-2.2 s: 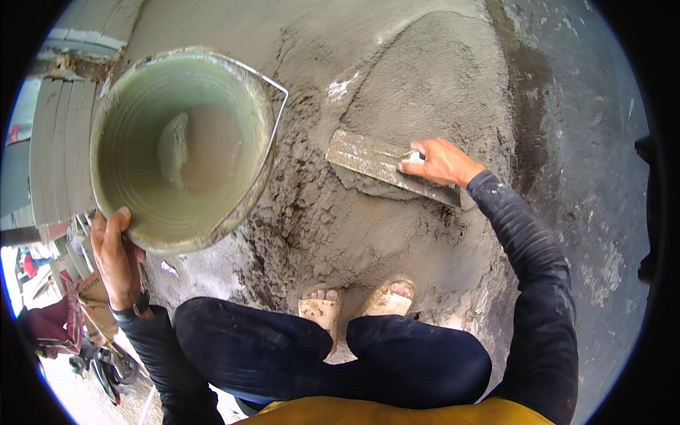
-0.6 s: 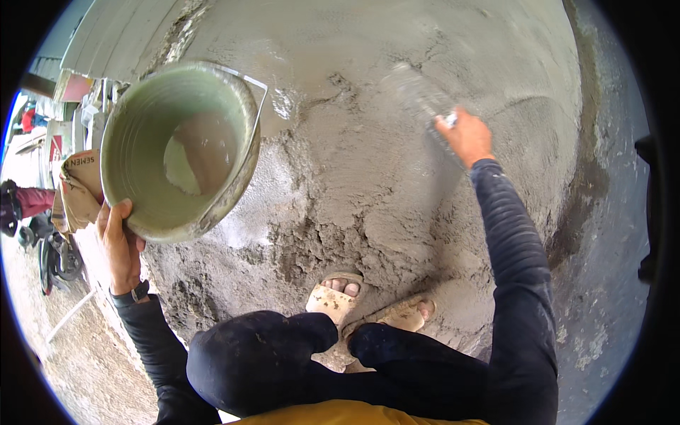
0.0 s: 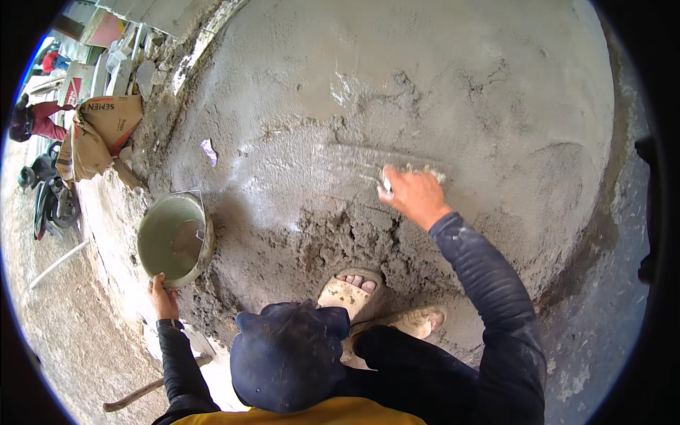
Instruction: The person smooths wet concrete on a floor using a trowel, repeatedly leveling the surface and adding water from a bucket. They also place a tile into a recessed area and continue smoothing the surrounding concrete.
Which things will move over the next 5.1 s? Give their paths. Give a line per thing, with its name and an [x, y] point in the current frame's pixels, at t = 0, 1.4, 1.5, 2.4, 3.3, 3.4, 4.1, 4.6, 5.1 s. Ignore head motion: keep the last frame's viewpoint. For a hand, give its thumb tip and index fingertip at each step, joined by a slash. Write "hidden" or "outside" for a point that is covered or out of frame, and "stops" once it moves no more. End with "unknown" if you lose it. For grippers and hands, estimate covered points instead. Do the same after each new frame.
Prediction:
green plastic bucket: [174, 240] [181, 253] [180, 252] [179, 259] [230, 261] stops
rectangular metal trowel: [385, 170] [407, 124] [439, 110] [391, 127] [551, 142] [564, 163] [512, 165] [558, 232] [569, 208]
left hand: [160, 273]/[161, 277] [165, 277]/[172, 279] [163, 278]/[169, 278] [154, 283]/[170, 274] [251, 328]/[228, 223] [286, 345]/[229, 223] [309, 302]/[275, 192] [320, 268]/[302, 175] [332, 280]/[301, 179]
right hand: [383, 194]/[392, 172] [404, 142]/[422, 129] [438, 126]/[456, 117] [397, 136]/[412, 122] [548, 154]/[555, 160] [564, 169]/[570, 178] [519, 174]/[523, 173] [567, 236]/[563, 247] [582, 210]/[576, 220]

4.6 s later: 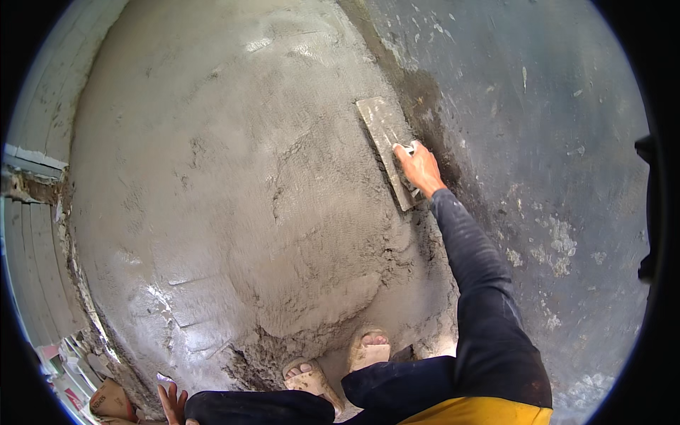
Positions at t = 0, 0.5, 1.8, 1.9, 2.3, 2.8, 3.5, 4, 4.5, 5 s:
rectangular metal trowel: [391, 152] [377, 121] [410, 201] [399, 203] [391, 214] [391, 173] [372, 156] [383, 112] [350, 87] [332, 82]
left hand: [189, 422]/[162, 388] outside/[163, 390] [183, 405]/[162, 371] [183, 399]/[163, 364] [190, 386]/[162, 346] [195, 385]/[162, 342] [192, 415]/[160, 378] outside/[168, 391] outside/[168, 416] outside/[166, 412]
right hand: [399, 145]/[414, 149] [385, 108]/[398, 115] [412, 201]/[416, 211] [402, 204]/[406, 216] [393, 214]/[397, 226] [392, 188]/[407, 183] [378, 151]/[386, 160] [387, 114]/[399, 115] [357, 76]/[368, 83] [335, 71]/[350, 77]

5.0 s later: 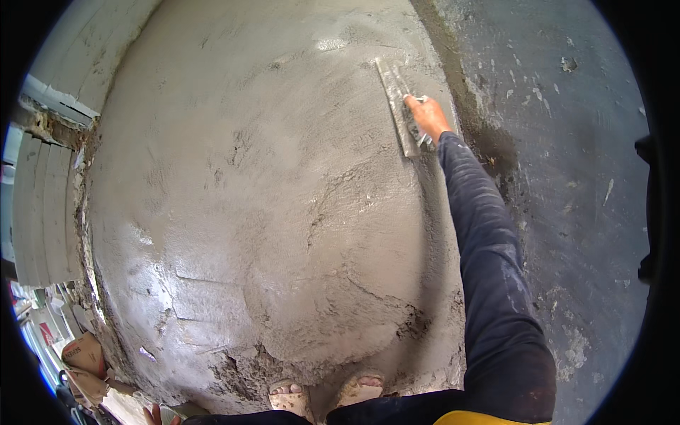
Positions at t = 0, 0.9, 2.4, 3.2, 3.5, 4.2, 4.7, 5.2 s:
rectangular metal trowel: [402, 108] [456, 146] [355, 110] [386, 150] [346, 158] [336, 188] [276, 178] [373, 131]
left hand: outside/[146, 407] [261, 396]/[210, 334] outside/[181, 408] outside/[168, 398] outside/[170, 407] outside/[172, 399] outside/[172, 394] outside/[167, 418]
right hand: [408, 98]/[420, 107] [465, 152]/[471, 142] [368, 108]/[370, 100] [403, 161]/[409, 146] [362, 156]/[370, 140] [356, 195]/[366, 178] [276, 176]/[297, 160] [373, 127]/[394, 123]

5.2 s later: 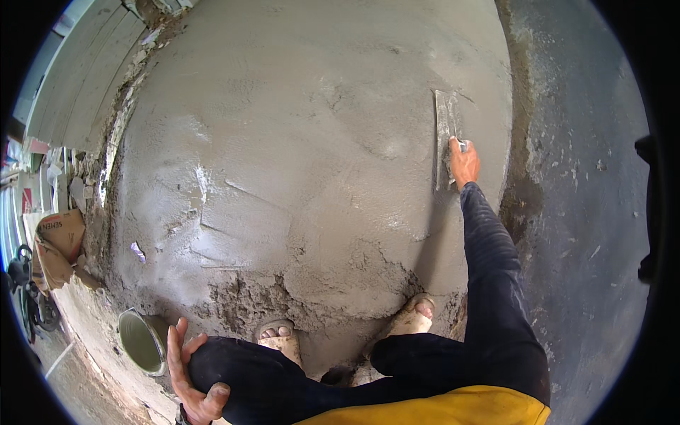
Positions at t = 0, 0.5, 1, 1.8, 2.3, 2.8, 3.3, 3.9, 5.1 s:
rectangular metal trowel: [447, 140] [298, 166] [259, 130] [224, 127] [301, 157] [300, 188] [299, 222] [340, 169] [360, 117]
left hand: [229, 389]/[171, 325] [242, 391]/[188, 321] [225, 419]/[168, 348] outside/[146, 363] [191, 387]/[148, 327] [201, 383]/[160, 328] [219, 406]/[180, 347] [206, 397]/[184, 336] [254, 402]/[200, 345]
right hand: [451, 137]/[464, 142] [310, 168]/[326, 158] [257, 129]/[277, 114] [224, 123]/[241, 107] [296, 181]/[294, 164] unknown

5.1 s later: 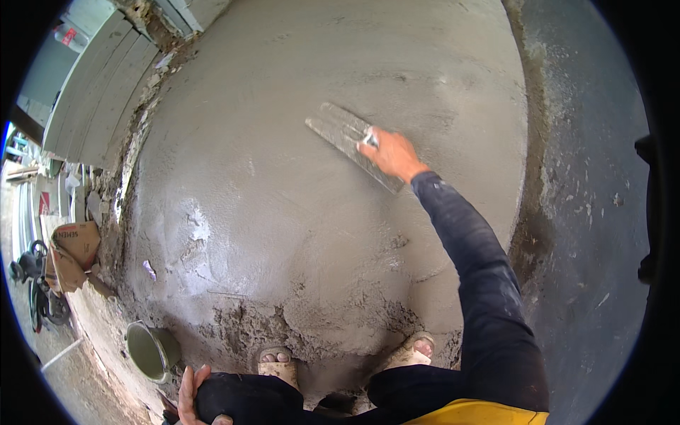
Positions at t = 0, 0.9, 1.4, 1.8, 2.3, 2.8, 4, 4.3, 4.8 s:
rectangular metal trowel: [356, 145] [424, 103] [323, 239] [328, 319] [442, 263] [465, 303] [466, 282] [407, 271] [391, 266]
left hand: [229, 421]/[188, 366] outside/[177, 383] outside/[182, 381] outside/[182, 395] outside/[215, 392] [216, 392]/[237, 360] [218, 420]/[227, 399] outside/[217, 413] outside/[231, 424]
right hand: [364, 148]/[377, 133] [421, 99]/[439, 98] [340, 252]/[350, 227] [346, 330]/[351, 306] [439, 277]/[456, 267] [460, 310]/[472, 308] [473, 285]/[481, 285] [415, 290]/[430, 284] [401, 297]/[420, 279]

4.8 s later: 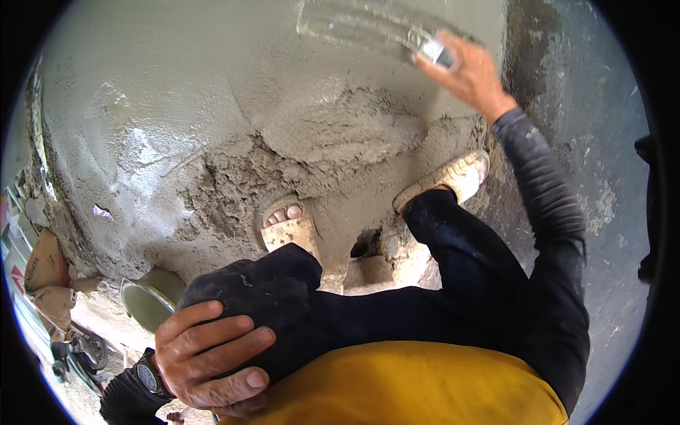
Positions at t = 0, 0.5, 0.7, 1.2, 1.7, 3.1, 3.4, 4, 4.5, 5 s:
rectangular metal trowel: [388, 30] [573, 136] [570, 247] [459, 332] [452, 328] [382, 175] [432, 192] [434, 205] [445, 202] [490, 208]
left hand: [267, 396]/[278, 370] [311, 420]/[317, 387] [324, 422]/[318, 402] [363, 414]/[345, 402] outside [361, 385]/[358, 371] [369, 345]/[368, 319] [386, 191]/[404, 188] [415, 226]/[408, 215] [409, 219]/[417, 204]
right hand: [417, 63]/[430, 42] [581, 141]/[569, 145] [581, 262]/[567, 263] [463, 336]/[466, 330] [447, 333]/[448, 327] [385, 178]/[378, 183] [445, 193]/[434, 199] [440, 208]/[452, 200] [453, 210]/[451, 213] [497, 216]/[489, 219]

